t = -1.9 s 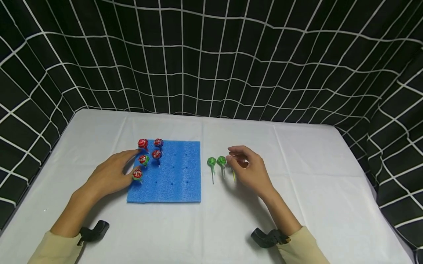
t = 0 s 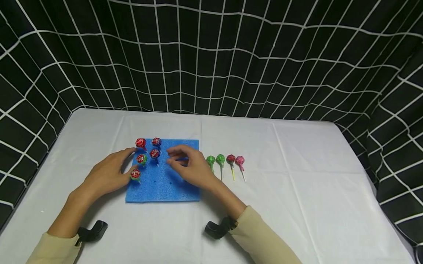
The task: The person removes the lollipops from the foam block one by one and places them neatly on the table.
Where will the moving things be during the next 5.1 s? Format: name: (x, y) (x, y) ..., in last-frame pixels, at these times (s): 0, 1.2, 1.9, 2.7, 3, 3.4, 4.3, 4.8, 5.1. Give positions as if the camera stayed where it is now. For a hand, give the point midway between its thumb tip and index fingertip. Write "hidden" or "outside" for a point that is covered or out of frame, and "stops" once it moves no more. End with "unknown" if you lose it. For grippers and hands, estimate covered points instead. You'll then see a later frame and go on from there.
purple-wrapped lollipop: (155, 154) (154, 154) (154, 156) (155, 156) (156, 155) (157, 152) (180, 153) (191, 154) (198, 155)
right hand: (181, 154) (168, 155) (169, 156) (170, 154) (171, 154) (172, 153) (192, 154) (203, 156) (209, 156)

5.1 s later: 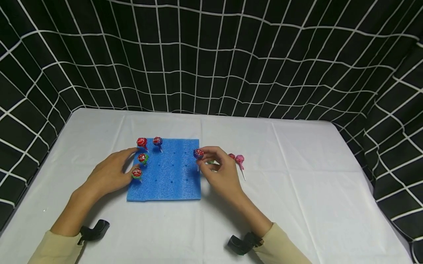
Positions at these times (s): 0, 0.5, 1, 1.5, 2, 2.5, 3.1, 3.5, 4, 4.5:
purple-wrapped lollipop: (198, 154) (215, 146) (231, 143) (241, 149) (248, 154) (251, 155) (250, 158) stops
right hand: (209, 155) (224, 148) (238, 146) (247, 151) (253, 155) (258, 156) (258, 158) (257, 159) (257, 158) (255, 155)

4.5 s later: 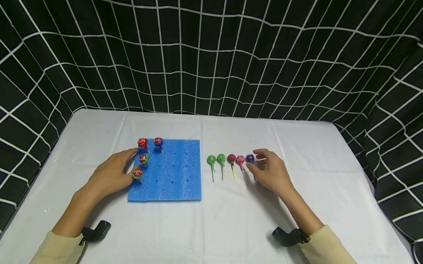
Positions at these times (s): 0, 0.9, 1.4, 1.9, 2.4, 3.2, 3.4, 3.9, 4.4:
right hand: (256, 155) (231, 157) (209, 167) (194, 172) (176, 173) (160, 171) (156, 173) stops

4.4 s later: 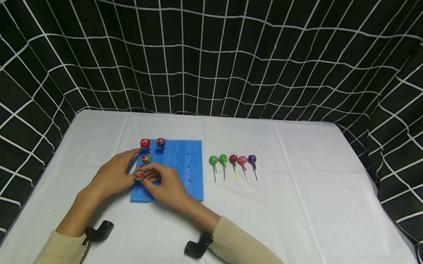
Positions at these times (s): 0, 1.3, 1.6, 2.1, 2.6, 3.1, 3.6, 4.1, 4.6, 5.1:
green and red wrapped lollipop: (139, 175) (175, 168) (179, 169) (192, 166) (198, 166) (205, 163) (215, 160) (225, 157) (237, 154) (247, 155)
right hand: (156, 173) (189, 168) (193, 168) (204, 166) (209, 166) (215, 163) (225, 161) (234, 159) (245, 156) (254, 157)

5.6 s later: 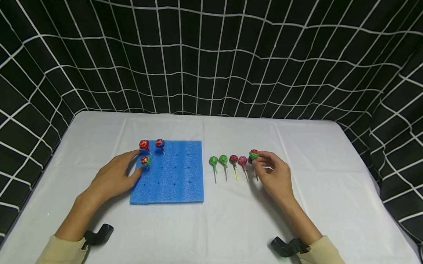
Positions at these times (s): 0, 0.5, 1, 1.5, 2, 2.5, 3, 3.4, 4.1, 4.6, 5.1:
green and red wrapped lollipop: (254, 155) (260, 156) (263, 157) stops
right hand: (260, 156) (266, 158) (270, 159) (269, 159) (269, 160) (270, 157) (264, 154) (245, 157) (200, 163) (178, 165) (167, 162)

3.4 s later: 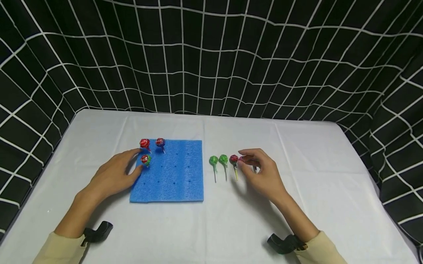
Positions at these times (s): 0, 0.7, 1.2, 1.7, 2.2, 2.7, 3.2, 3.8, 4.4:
right hand: (246, 157) (200, 162) (178, 165) (168, 161) (164, 159) (161, 158) (161, 157) (162, 158) (164, 154)

